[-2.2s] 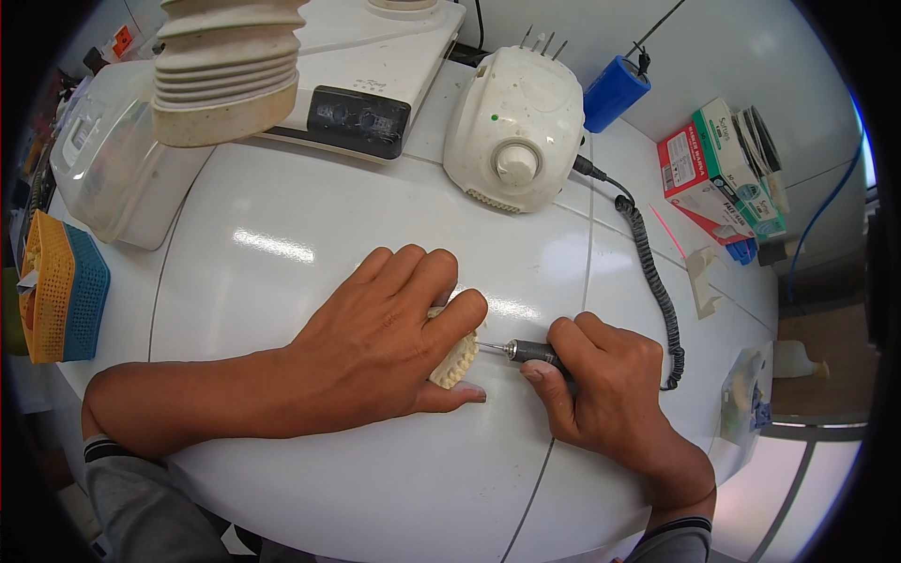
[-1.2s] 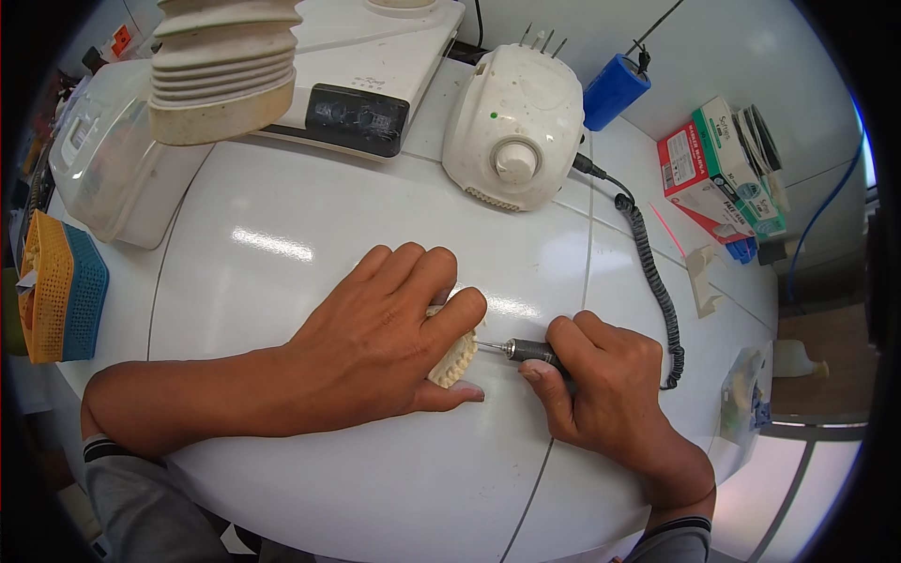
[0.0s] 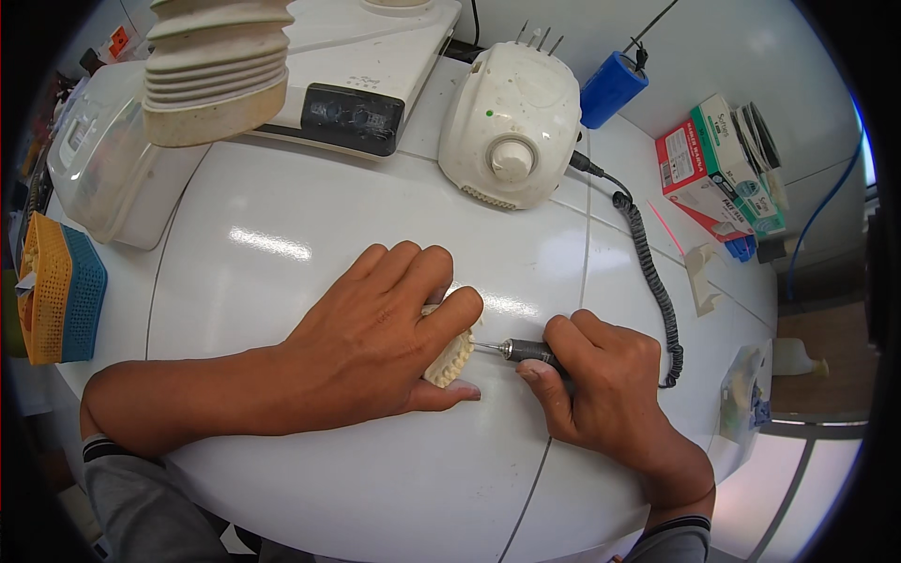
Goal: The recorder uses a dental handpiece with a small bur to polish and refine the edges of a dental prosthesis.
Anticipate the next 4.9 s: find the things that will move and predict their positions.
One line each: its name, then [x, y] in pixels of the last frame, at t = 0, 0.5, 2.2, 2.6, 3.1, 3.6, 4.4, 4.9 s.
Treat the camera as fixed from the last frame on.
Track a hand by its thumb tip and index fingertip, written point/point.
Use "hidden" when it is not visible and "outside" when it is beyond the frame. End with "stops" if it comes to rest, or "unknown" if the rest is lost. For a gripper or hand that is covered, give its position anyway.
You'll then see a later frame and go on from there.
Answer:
cream dental prosthesis: [450, 359] [452, 359] [451, 359] [451, 359] hidden hidden [447, 344] [428, 316]

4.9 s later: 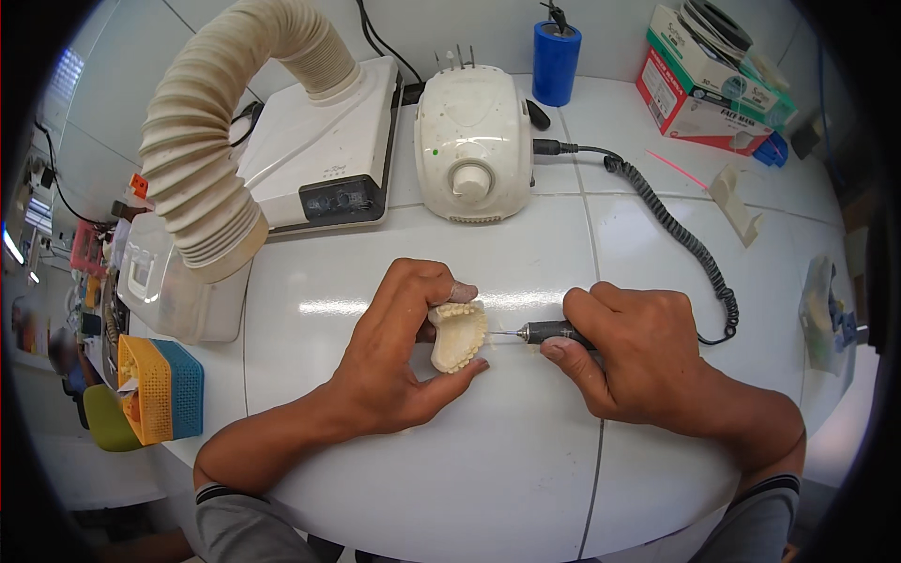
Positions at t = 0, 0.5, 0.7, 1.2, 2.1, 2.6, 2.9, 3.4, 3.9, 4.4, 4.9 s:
cream dental prosthesis: [459, 338] [454, 345] [454, 345] [454, 342] [462, 352] [468, 346] [469, 345] [465, 343] [466, 345] [468, 344] [467, 364]
dark corded dental handpiece: [562, 332] [548, 338] [546, 341] [551, 346] [554, 344] [558, 339] [558, 340] [557, 342] [557, 342] [558, 342] [563, 349]
left hand: [476, 368]/[477, 297] [469, 374]/[485, 287] [471, 380]/[483, 287] [466, 371]/[472, 291] [482, 398]/[479, 311] [485, 412]/[475, 314] [486, 413]/[473, 315] [480, 417]/[471, 307] [485, 412]/[472, 313] [486, 411]/[473, 312] [494, 395]/[465, 325]
right hand: [547, 347]/[588, 333] [534, 354]/[574, 337] [533, 356]/[573, 341] [535, 359]/[581, 346] [537, 359]/[580, 342] [540, 356]/[581, 338] [540, 358]/[582, 339] [540, 358]/[582, 339] [540, 361]/[581, 341] [539, 361]/[583, 342] [545, 366]/[589, 346]

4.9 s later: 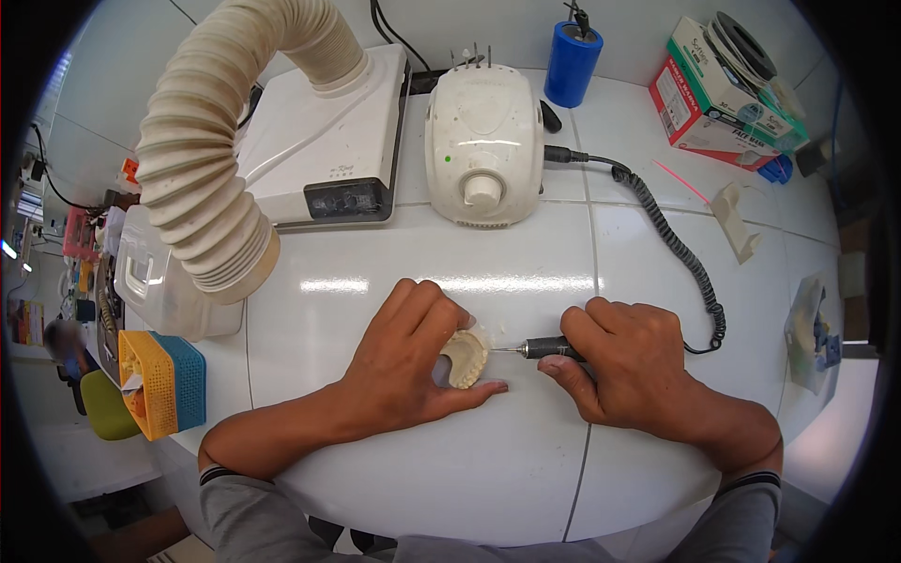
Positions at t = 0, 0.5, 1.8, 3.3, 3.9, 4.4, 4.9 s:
cream dental prosthesis: [466, 358] [480, 368] [484, 371] [487, 376] stops
left hand: [490, 386]/[466, 322] [506, 419]/[474, 335] [506, 399]/[467, 333] [503, 404]/[456, 352] stops

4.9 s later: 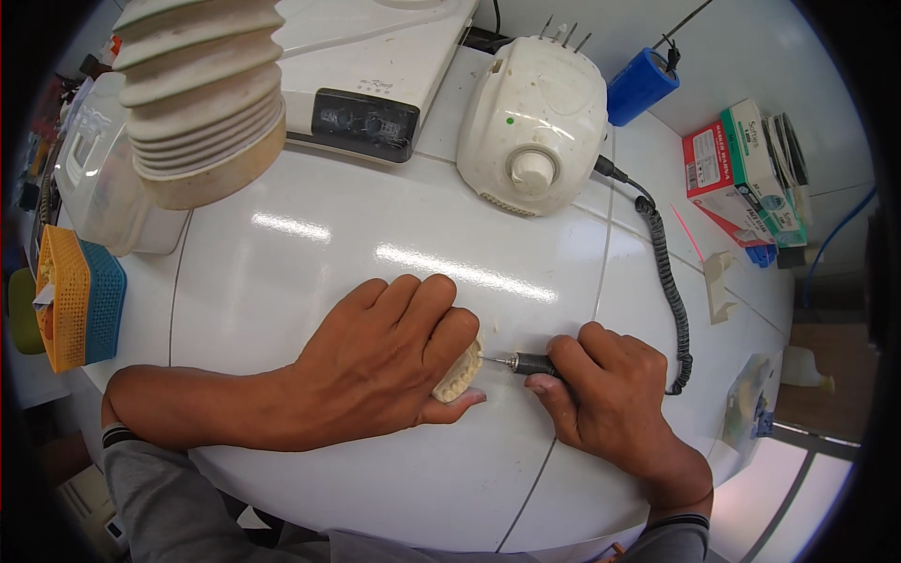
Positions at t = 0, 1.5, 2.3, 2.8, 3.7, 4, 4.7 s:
cream dental prosthesis: [459, 372] [455, 369] [461, 359] [450, 350] [443, 346] [442, 346] hidden
dark corded dental handpiece: [546, 365] [543, 364] [557, 359] [550, 357] [525, 361] [525, 361] [515, 362]
left hand: [465, 405]/[430, 338] [463, 403]/[429, 335] [459, 396]/[442, 318] [458, 390]/[448, 301] [446, 381]/[439, 299] [446, 381]/[435, 299] unknown
right hand: [523, 382]/[558, 365] [522, 379]/[556, 364] [531, 373]/[565, 356] [528, 368]/[562, 358] [511, 375]/[550, 366] [506, 373]/[545, 363] [502, 376]/[545, 365]

